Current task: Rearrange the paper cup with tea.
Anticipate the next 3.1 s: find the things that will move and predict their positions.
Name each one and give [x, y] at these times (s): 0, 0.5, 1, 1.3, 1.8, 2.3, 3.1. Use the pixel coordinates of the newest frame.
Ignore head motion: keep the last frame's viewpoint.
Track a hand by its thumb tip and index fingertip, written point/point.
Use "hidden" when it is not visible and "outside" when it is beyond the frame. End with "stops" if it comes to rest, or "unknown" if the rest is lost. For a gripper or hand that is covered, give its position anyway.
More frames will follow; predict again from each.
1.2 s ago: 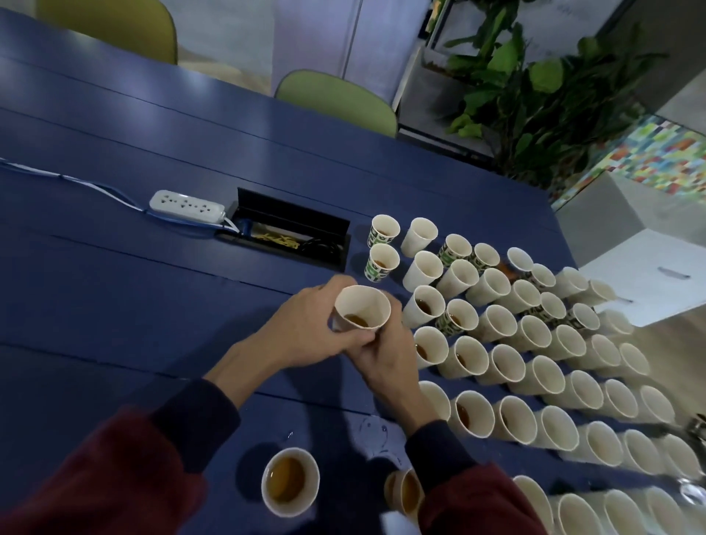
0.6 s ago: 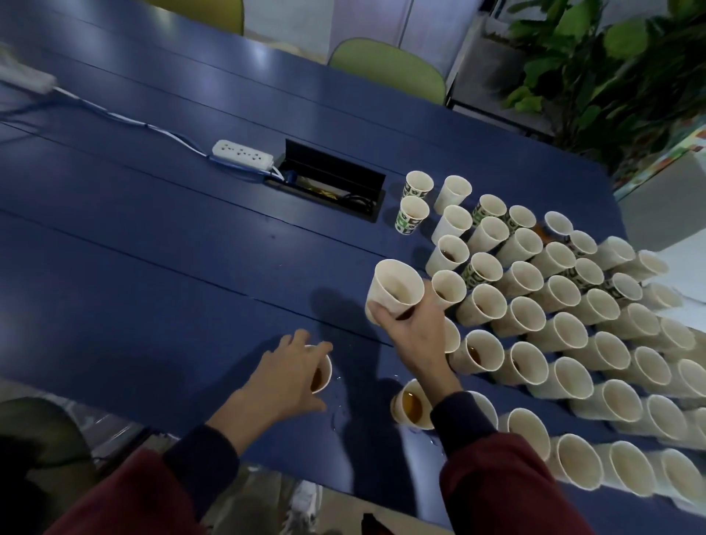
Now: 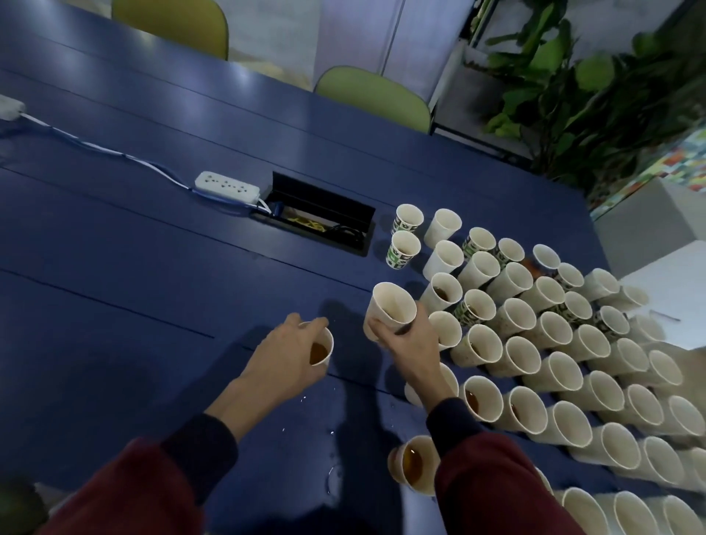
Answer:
white paper cup with tea: [389, 310] [396, 273] stops
white paper cup with tea: [318, 346] [321, 285] [326, 277] [330, 269] [353, 292] [392, 303] [388, 309]
left hand: [330, 359]/[328, 318] [329, 305]/[334, 269] [334, 299]/[338, 264] [342, 291]/[335, 256] [368, 316]/[354, 263] [359, 312]/[342, 269] [366, 314]/[356, 277]
right hand: [372, 319]/[394, 307] [381, 276]/[402, 277] [380, 281]/[402, 279] [357, 304]/[385, 294] [334, 319]/[363, 290] [375, 313]/[404, 308] [369, 321]/[412, 308]

